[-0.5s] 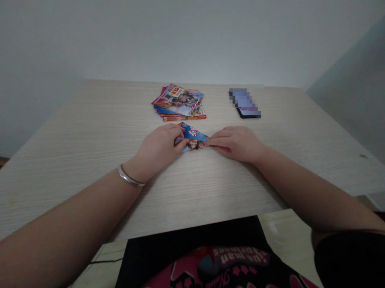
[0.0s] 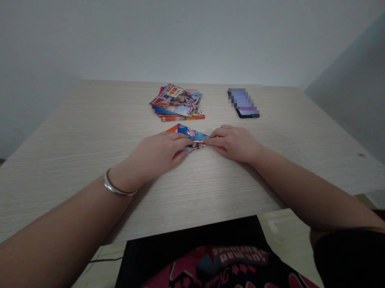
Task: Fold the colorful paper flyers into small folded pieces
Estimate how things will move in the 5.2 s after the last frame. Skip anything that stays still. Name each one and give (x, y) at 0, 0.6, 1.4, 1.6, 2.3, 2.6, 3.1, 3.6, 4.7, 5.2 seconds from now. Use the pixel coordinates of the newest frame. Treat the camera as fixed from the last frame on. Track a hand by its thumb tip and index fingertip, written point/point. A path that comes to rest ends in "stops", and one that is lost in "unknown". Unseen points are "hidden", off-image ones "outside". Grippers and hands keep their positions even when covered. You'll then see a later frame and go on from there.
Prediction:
folded orange and blue paper flyer: (189, 135) (187, 134) (187, 135) (185, 134) (179, 133) (177, 133) stops
left hand: (188, 150)/(191, 145) (186, 150)/(193, 144) (186, 151)/(191, 145) (185, 150)/(188, 145) (194, 160)/(196, 142) (195, 164)/(197, 142) (195, 164)/(200, 144) (195, 163)/(199, 144) (194, 163)/(198, 144) (197, 165)/(200, 144)
right hand: (212, 145)/(202, 145) (211, 143)/(204, 143) (210, 144)/(202, 143) (210, 141)/(204, 141) (212, 142)/(206, 144) (212, 142)/(207, 144) (216, 142)/(208, 143) (214, 144)/(206, 144) (217, 142)/(209, 142) (213, 145)/(206, 145)

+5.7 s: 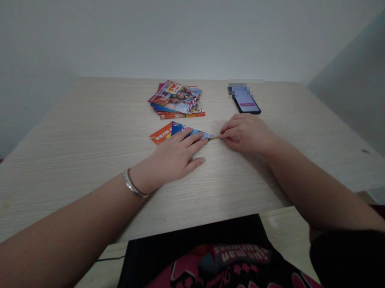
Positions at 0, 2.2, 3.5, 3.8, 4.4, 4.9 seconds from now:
folded orange and blue paper flyer: (181, 130) (189, 137) (196, 140) stops
left hand: (205, 160)/(207, 141) (184, 148)/(181, 143) (197, 152)/(196, 136) (194, 152)/(200, 144) (195, 148)/(196, 145) (201, 150)/(195, 142)
right hand: (225, 139)/(220, 140) (222, 141)/(217, 142) (206, 143)/(212, 146) (207, 142)/(213, 144) (206, 142)/(211, 143) (205, 142)/(209, 143)

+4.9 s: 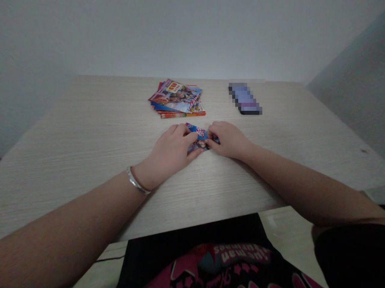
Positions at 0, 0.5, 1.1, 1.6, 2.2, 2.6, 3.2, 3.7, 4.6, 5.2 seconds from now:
left hand: (201, 149)/(195, 141) (197, 152)/(194, 141) (195, 149)/(200, 144) (199, 153)/(195, 141) (197, 152)/(194, 142) (196, 152)/(194, 143) (196, 152)/(193, 144) (196, 153)/(193, 144) (196, 158)/(192, 144) (197, 152)/(191, 144)
right hand: (206, 141)/(210, 142) (208, 141)/(212, 142) (208, 142)/(213, 142) (202, 147)/(210, 142) (208, 146)/(215, 138) (199, 151)/(212, 136) (205, 148)/(218, 134) (224, 142)/(234, 132) (217, 146)/(213, 143) (219, 147)/(216, 145)

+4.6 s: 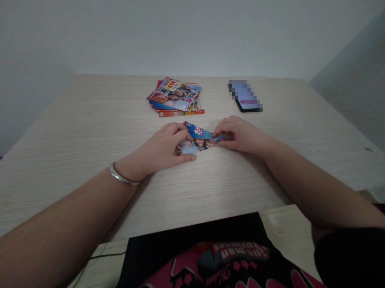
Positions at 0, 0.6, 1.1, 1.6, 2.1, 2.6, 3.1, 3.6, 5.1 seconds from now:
folded orange and blue paper flyer: (194, 138) (197, 135) (198, 129) (197, 126) (201, 132) (195, 128) (190, 127) (194, 124) (200, 129)
left hand: (195, 156)/(190, 142) (195, 149)/(189, 142) (198, 145)/(193, 141) (198, 137)/(192, 139) (197, 135)/(190, 143) (190, 129)/(185, 135) (184, 127)/(182, 133) (190, 127)/(189, 129) (187, 141)/(182, 146)
right hand: (216, 144)/(212, 140) (218, 144)/(215, 142) (214, 139)/(210, 139) (212, 137)/(209, 137) (212, 137)/(211, 138) (224, 132)/(224, 131) (228, 125)/(227, 124) (224, 127)/(221, 132) (235, 135)/(233, 136)

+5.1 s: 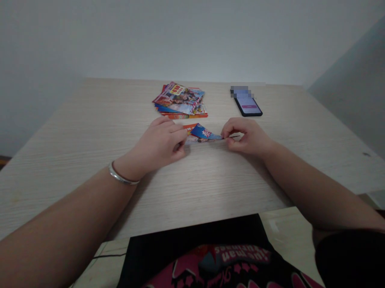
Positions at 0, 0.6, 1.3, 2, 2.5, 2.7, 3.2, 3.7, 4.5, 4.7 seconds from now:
folded orange and blue paper flyer: (195, 134) (191, 145) (192, 145) (196, 142) (199, 142) (198, 142) (200, 140) (203, 141) stops
left hand: (183, 145)/(178, 150) (185, 143)/(189, 134) (188, 149)/(190, 138) (190, 134)/(184, 137) (183, 129)/(186, 123) (178, 129)/(183, 119) (182, 139)/(188, 132) (183, 141)/(193, 137) (185, 152)/(191, 139) (184, 149)/(189, 142)
right hand: (228, 140)/(226, 141) (221, 144)/(220, 146) (227, 128)/(223, 128) (207, 156)/(208, 136) (210, 152)/(207, 139) (211, 151)/(201, 137) (210, 153)/(207, 146) (225, 131)/(222, 130) (233, 136)/(222, 135) (233, 138)/(220, 133)

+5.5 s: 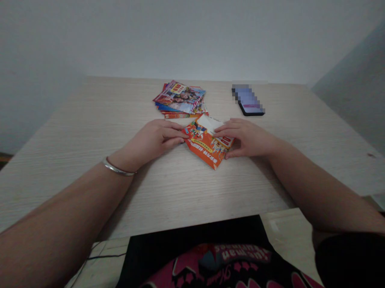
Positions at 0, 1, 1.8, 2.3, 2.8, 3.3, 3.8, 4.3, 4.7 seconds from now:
folded orange and blue paper flyer: (206, 140) (203, 141) (206, 131) (209, 133) (211, 129) stops
left hand: (185, 139)/(190, 140) (177, 137)/(176, 139) (181, 139)/(179, 142) (188, 146)/(190, 146) (188, 150)/(194, 143) (187, 152)/(193, 147) (186, 154)/(193, 147) (190, 158)/(200, 144) (191, 157)/(197, 143)
right hand: (223, 157)/(212, 139) (230, 141)/(225, 143) (235, 138)/(235, 139) (227, 147)/(217, 147) (225, 148)/(222, 146) (223, 138)/(223, 142) (218, 136)/(222, 140) (218, 135)/(226, 139) (218, 134)/(223, 136)

